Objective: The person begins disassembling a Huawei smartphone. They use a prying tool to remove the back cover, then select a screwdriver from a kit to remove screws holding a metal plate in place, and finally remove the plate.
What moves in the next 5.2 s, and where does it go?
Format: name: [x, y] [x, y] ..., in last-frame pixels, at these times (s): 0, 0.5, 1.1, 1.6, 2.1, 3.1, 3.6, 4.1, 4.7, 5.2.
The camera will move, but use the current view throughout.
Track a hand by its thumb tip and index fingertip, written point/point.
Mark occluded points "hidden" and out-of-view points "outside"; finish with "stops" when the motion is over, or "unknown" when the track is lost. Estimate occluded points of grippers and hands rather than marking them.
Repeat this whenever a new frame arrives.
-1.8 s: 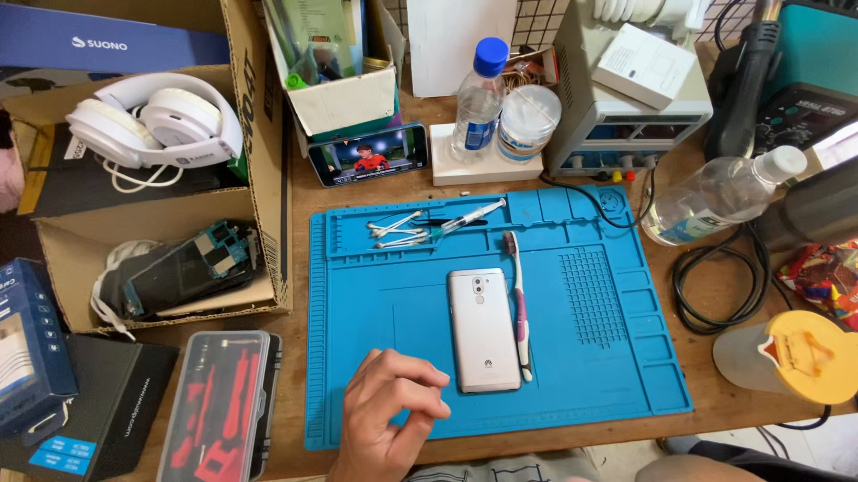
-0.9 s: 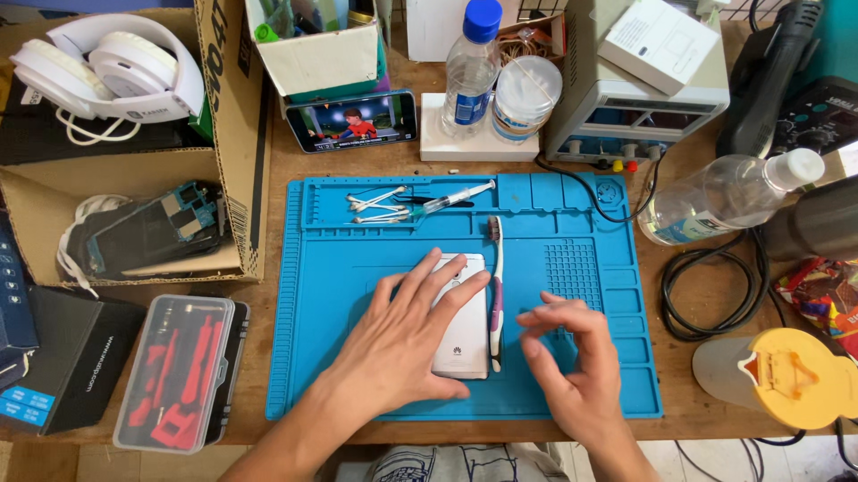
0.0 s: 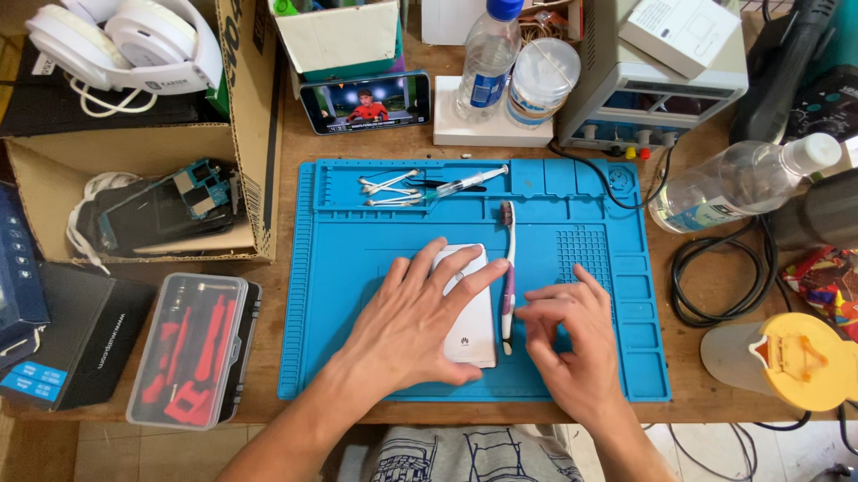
clear-lidded screwdriver kit case: [193, 351] [193, 351] [193, 351] [209, 333] [322, 325] [344, 328] [366, 330] [357, 320] stops
left hand: [473, 379]/[501, 264] [465, 374]/[483, 352] [351, 389]/[367, 363] [242, 359]/[185, 293] [348, 356]/[319, 275] [309, 324]/[302, 270] [422, 306]/[406, 305] [460, 304]/[419, 312] [462, 303]/[430, 303] [442, 302]/[407, 303]
right hand: [535, 321]/[520, 317] [450, 473]/[457, 385] [503, 429]/[499, 379] [462, 399]/[457, 382] [420, 410]/[421, 397] [383, 396]/[383, 331] [460, 387]/[450, 378] [480, 390]/[467, 382] [460, 394]/[456, 386] [487, 389]/[464, 383]

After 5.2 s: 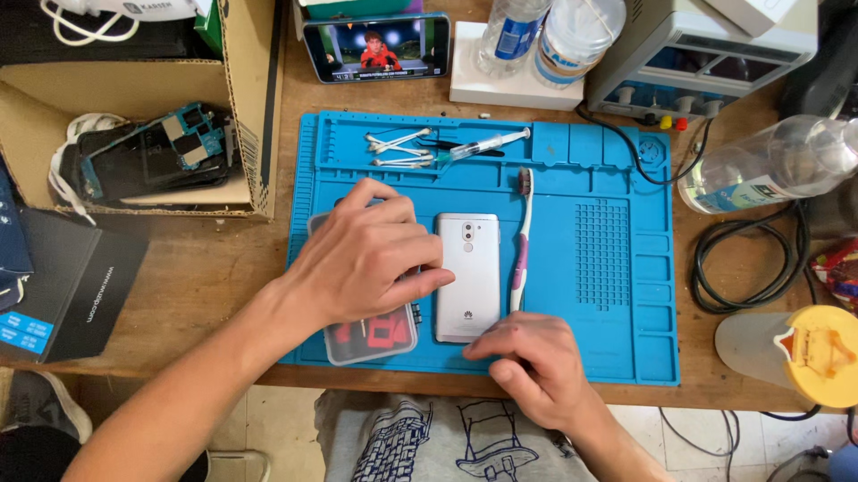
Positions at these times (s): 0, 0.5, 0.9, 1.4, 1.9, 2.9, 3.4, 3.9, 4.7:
clear-lidded screwdriver kit case: [365, 288] [343, 279] [343, 282] [334, 282] [342, 283] [340, 287] [334, 285] [346, 280] [346, 281]
red and black screwdriver handle: hidden [336, 293] [336, 293] [336, 293] [332, 283] [335, 282] [328, 281] stops
left hand: [454, 272]/[417, 270] [253, 341]/[272, 327] [240, 359]/[246, 347] [336, 363]/[312, 298] [342, 361]/[304, 288] [357, 368]/[289, 275] [354, 365]/[294, 278] [356, 362]/[309, 297] [333, 364]/[300, 337]
right hand: [498, 365]/[471, 356] [471, 338]/[469, 332] [408, 333]/[419, 321] [325, 329]/[329, 329] [346, 353]/[307, 293] [359, 334]/[324, 295] [350, 349]/[310, 306] [326, 341]/[308, 329] [302, 360]/[320, 380]

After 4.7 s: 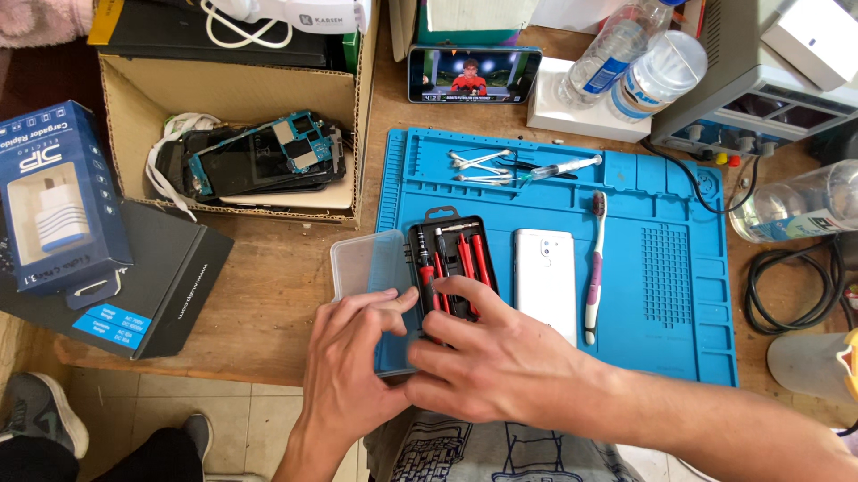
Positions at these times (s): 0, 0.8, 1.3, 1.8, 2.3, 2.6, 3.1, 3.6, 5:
clear-lidded screwdriver kit case: [440, 285] [450, 288] [454, 290] [448, 292] [461, 285] [468, 279] [464, 285] [448, 291] [437, 289]
red and black screwdriver handle: [429, 283] [486, 266] [715, 279] [683, 266] [625, 262] stops
left hand: [424, 366]/[397, 338] [451, 359]/[422, 317] [456, 366]/[429, 312] [370, 376]/[408, 317] [392, 338]/[430, 322] [495, 305]/[512, 287] [519, 306]/[533, 233] [461, 372]/[491, 337] [381, 328]/[380, 267]
right hand: [420, 356]/[435, 377] [500, 276]/[509, 250] [671, 294]/[701, 261] [655, 265]/[669, 225] [637, 280]/[643, 249] [636, 282]/[636, 270] [677, 278]/[681, 263] [695, 295]/[717, 255] [515, 357]/[509, 293]

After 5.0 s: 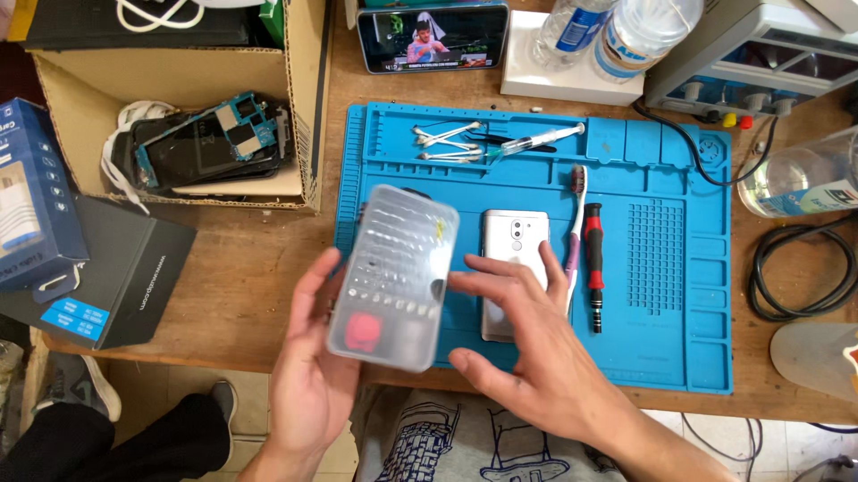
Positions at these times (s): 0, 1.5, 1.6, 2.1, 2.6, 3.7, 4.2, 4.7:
clear-lidded screwdriver kit case: [393, 277] [412, 310] [408, 310] [410, 309] [408, 307] [380, 305] [386, 303] [389, 299]
left hand: [330, 320]/[333, 256] [466, 328]/[472, 294] [495, 318]/[471, 302] [498, 324]/[474, 314] [490, 333]/[465, 312] [294, 322]/[297, 294] [353, 330]/[357, 314] [363, 322]/[364, 319]
right hand: [452, 353]/[453, 284] [521, 330]/[517, 323] [527, 328]/[523, 323] [542, 329]/[534, 325] [539, 328]/[531, 324] [454, 369]/[462, 354] [449, 416]/[443, 397] [454, 398]/[434, 358]

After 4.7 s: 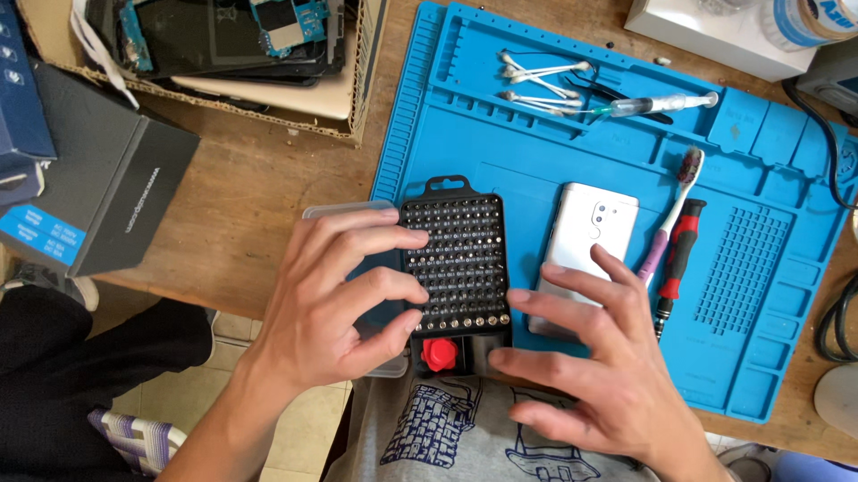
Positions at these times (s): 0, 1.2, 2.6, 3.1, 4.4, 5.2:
clear-lidded screwdriver kit case: [453, 284] [446, 268] [450, 291] stops
red and black screwdriver handle: [677, 265] [677, 265] [694, 277] outside outside outside
small silver screwdriver bit: hidden hidden hidden [741, 466] [717, 444] [701, 419]
left hand: [419, 307]/[418, 300] [402, 245]/[413, 255] [454, 269]/[446, 286] [752, 457]/[677, 425] [725, 447]/[663, 413] [682, 392]/[650, 383]
right hand: [516, 415]/[493, 359] [693, 337]/[721, 274] [666, 287]/[694, 299] outside outside outside

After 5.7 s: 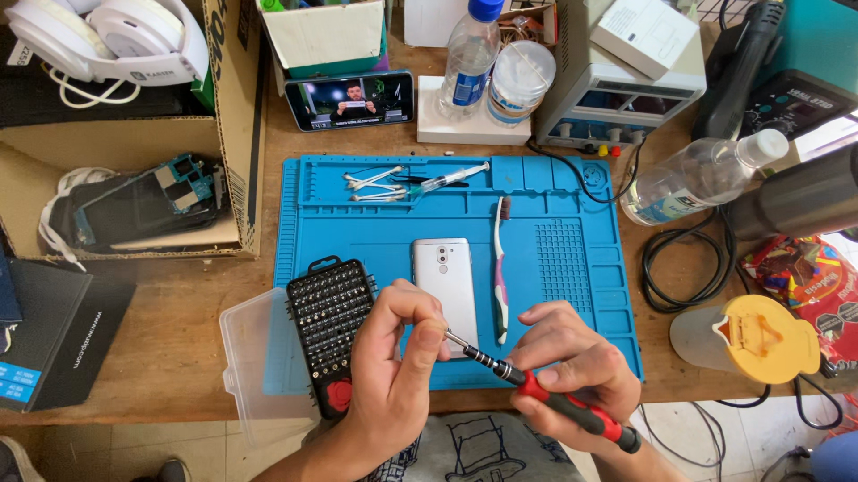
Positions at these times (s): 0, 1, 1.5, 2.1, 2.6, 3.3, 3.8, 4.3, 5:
red and black screwdriver handle: [554, 399] [501, 359] [475, 360] [479, 317] [493, 313] [490, 302] [499, 313] [485, 290] [491, 301]
small silver screwdriver bit: [456, 340] [417, 313] [442, 284] [500, 250] [505, 236] [457, 232] [434, 265] [453, 239] [487, 234]
left hand: [430, 321]/[436, 333] [435, 330]/[446, 319] [449, 326]/[468, 319] [455, 363]/[461, 344] [473, 369]/[468, 359] [476, 378]/[488, 343] [479, 407]/[502, 378] [491, 447]/[509, 438] [498, 460]/[515, 460]
right hand: [520, 402]/[553, 381] [532, 420]/[540, 372] [493, 446]/[492, 423] [457, 405]/[454, 398] [472, 405]/[473, 394] [496, 364]/[522, 371] [533, 355]/[556, 360] [520, 357]/[516, 345] [489, 365]/[489, 363]

